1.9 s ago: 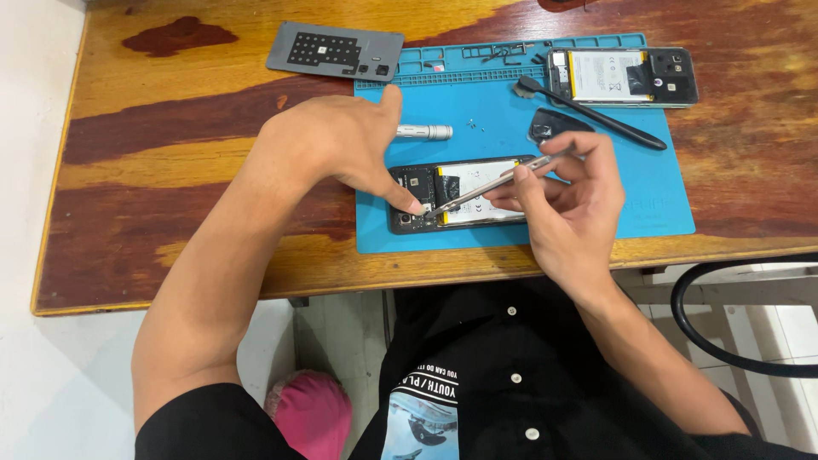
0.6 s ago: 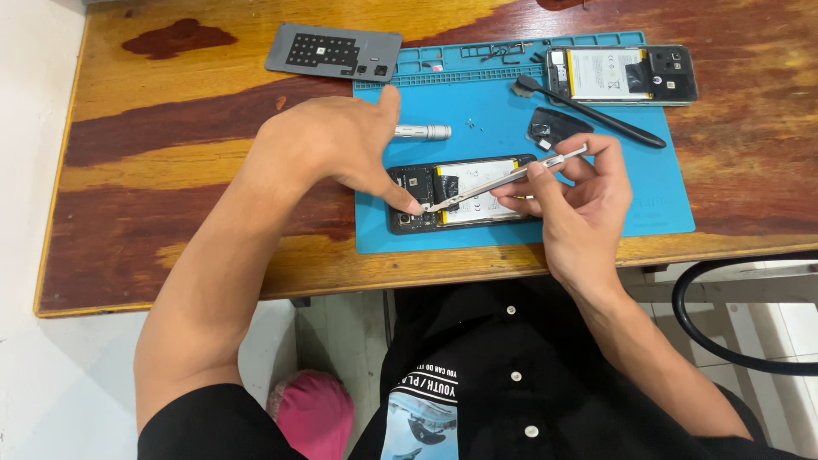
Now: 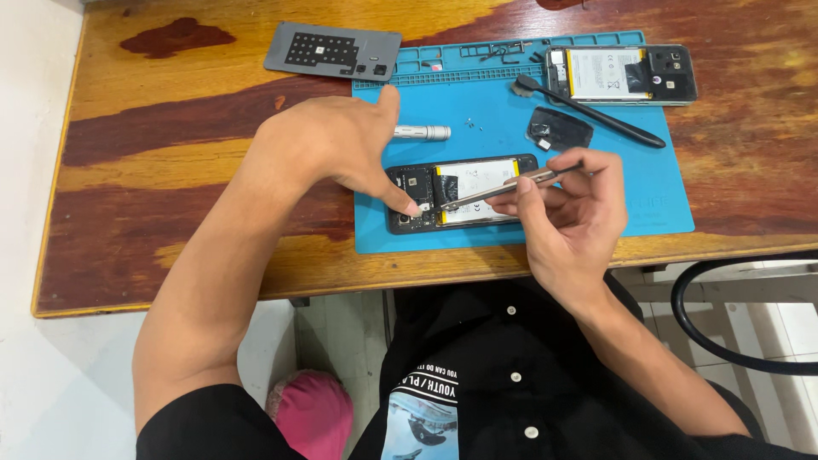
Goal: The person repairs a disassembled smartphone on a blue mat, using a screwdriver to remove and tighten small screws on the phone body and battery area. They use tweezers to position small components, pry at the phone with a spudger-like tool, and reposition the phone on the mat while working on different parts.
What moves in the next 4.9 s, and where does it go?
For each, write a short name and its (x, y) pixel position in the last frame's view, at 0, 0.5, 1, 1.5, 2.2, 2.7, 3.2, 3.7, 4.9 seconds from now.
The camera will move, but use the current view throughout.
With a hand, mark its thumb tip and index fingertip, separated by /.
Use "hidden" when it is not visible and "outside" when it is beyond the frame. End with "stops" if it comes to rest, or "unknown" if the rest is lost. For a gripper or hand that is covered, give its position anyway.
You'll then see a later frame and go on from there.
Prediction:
flat metal pry tool: (509, 188) (496, 184) (489, 172) (492, 179) (499, 178) stops
right hand: (523, 178)/(557, 160) (523, 171)/(547, 146) (511, 158)/(531, 130) (516, 168)/(535, 143) (519, 169)/(538, 144) (532, 167)/(556, 142) (529, 171)/(553, 146) (524, 174)/(547, 147) (523, 175)/(545, 146)

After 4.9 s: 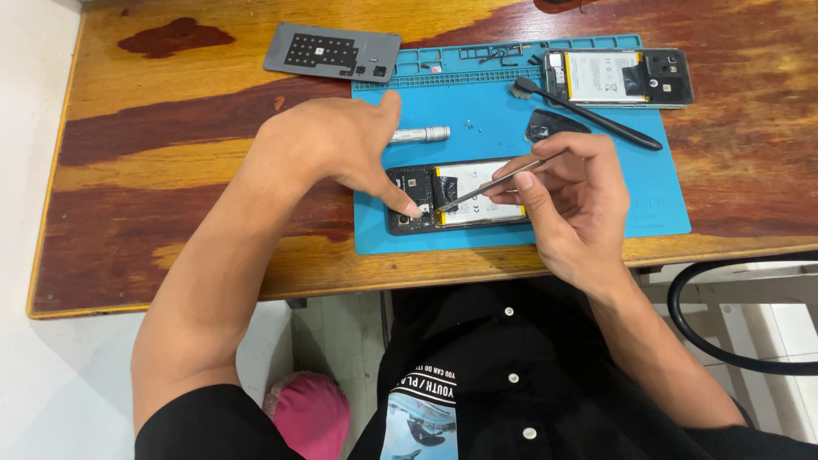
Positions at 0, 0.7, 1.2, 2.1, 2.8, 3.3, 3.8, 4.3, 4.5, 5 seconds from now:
flat metal pry tool: (502, 180) (501, 180) (533, 169) (544, 108) (558, 115) stops
silver precision screwdriver: (417, 134) (417, 134) (417, 134) (481, 86) (620, 138) (642, 140) (622, 155) (606, 159) (605, 152) (606, 152)
left hand: (402, 222)/(367, 125) (404, 222)/(370, 126) (404, 222)/(369, 125) (460, 104)/(451, 83) (516, 190)/(537, 136) (509, 198)/(507, 190) (512, 135)/(502, 133) (519, 96)/(505, 124) (522, 95)/(507, 130) (529, 100)/(510, 132)
right hand: (520, 175)/(542, 147) (521, 174)/(542, 147) (559, 158)/(592, 117) (565, 147)/(569, 139) (645, 132)/(633, 125) (668, 136)/(653, 131) (642, 155)/(637, 143) (615, 163)/(624, 147) (615, 158)/(623, 144) (613, 156)/(623, 140)

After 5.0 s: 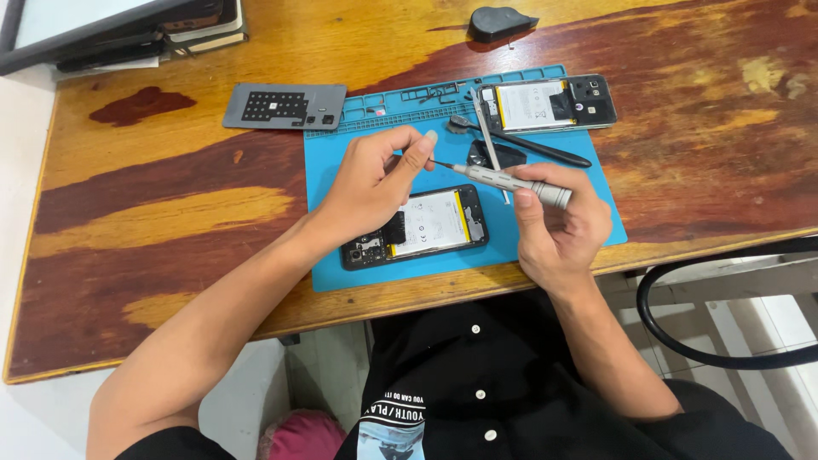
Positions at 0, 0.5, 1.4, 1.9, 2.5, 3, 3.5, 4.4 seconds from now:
silver precision screwdriver: (509, 184) (509, 187) (398, 211) (384, 224) (371, 234) (371, 234) (390, 238) (405, 214)
left hand: (434, 142)/(429, 171) (437, 149)/(432, 169) (373, 260)/(379, 247) (359, 254)/(369, 247) (362, 166)/(364, 150) (398, 158)/(395, 142) (378, 159)/(395, 147) (411, 159)/(403, 151)
right hand: (520, 186)/(529, 170) (516, 188)/(526, 173) (392, 219)/(410, 172) (380, 239)/(391, 200) (366, 255)/(367, 213) (354, 245)/(354, 207) (379, 254)/(377, 221) (405, 227)/(416, 190)

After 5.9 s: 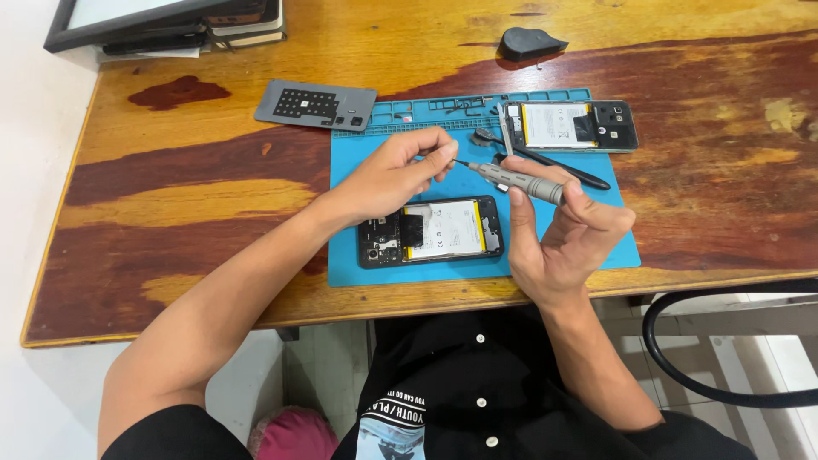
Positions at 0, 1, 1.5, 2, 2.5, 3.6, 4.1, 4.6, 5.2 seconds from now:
silver precision screwdriver: (514, 180) (512, 183) (409, 190) (394, 190) (383, 198) (392, 188) (396, 189) (504, 156) (506, 155)
left hand: (453, 149)/(449, 172) (450, 162)/(446, 172) (384, 206)/(397, 204) (377, 207)/(390, 206) (380, 164)/(389, 157) (408, 179)/(432, 157) (412, 174)/(429, 167) (427, 166)/(421, 158) (433, 174)/(426, 165)
right hand: (510, 191)/(565, 189) (507, 191)/(563, 187) (408, 200)/(417, 167) (399, 201)/(399, 176) (398, 213)/(391, 185) (395, 212)/(400, 181) (392, 208)/(396, 179) (494, 162)/(545, 143) (498, 161)/(550, 144)

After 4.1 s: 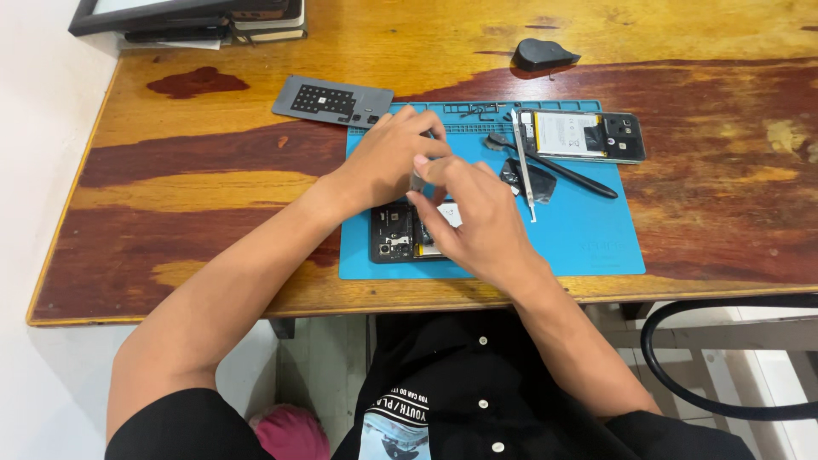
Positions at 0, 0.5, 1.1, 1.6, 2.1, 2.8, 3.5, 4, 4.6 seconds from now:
silver precision screwdriver: (418, 181) (526, 153) (526, 154) (535, 151) (533, 156) (526, 156) (437, 155) (366, 167) (369, 170)
left hand: (428, 171)/(444, 165) (443, 164)/(438, 156) (449, 172)/(442, 164) (449, 159)/(430, 153) (460, 138)/(454, 162) (464, 139)/(458, 167) (399, 165)/(398, 183) (354, 182)/(367, 201) (348, 176)/(369, 194)
right hand: (412, 200)/(420, 171) (514, 160)/(567, 142) (517, 159)/(570, 144) (531, 154)/(584, 139) (529, 161)/(585, 159) (524, 164)/(579, 156) (433, 165)/(461, 123) (367, 173)/(368, 133) (373, 177)/(368, 138)

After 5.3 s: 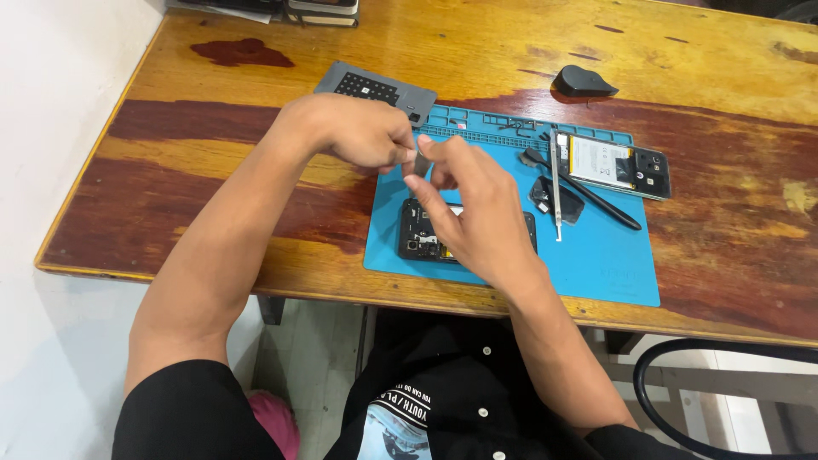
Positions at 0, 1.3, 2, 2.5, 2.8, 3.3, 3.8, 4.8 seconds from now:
silver precision screwdriver: (421, 166) hidden (576, 172) (565, 171) (567, 169) (557, 173) (568, 175) (569, 171)
left hand: (402, 161)/(395, 176) (462, 178)/(474, 174) (480, 133)/(467, 130) (502, 144)/(496, 158) (507, 145)/(499, 159) (508, 151)/(497, 175) (509, 138)/(497, 166) (505, 149)/(495, 171)
right hand: (412, 182)/(426, 147) (413, 198)/(416, 169) (570, 175)/(624, 170) (561, 182)/(619, 178) (563, 180)/(619, 175) (551, 183)/(609, 178) (559, 185)/(620, 191) (559, 183)/(618, 180)

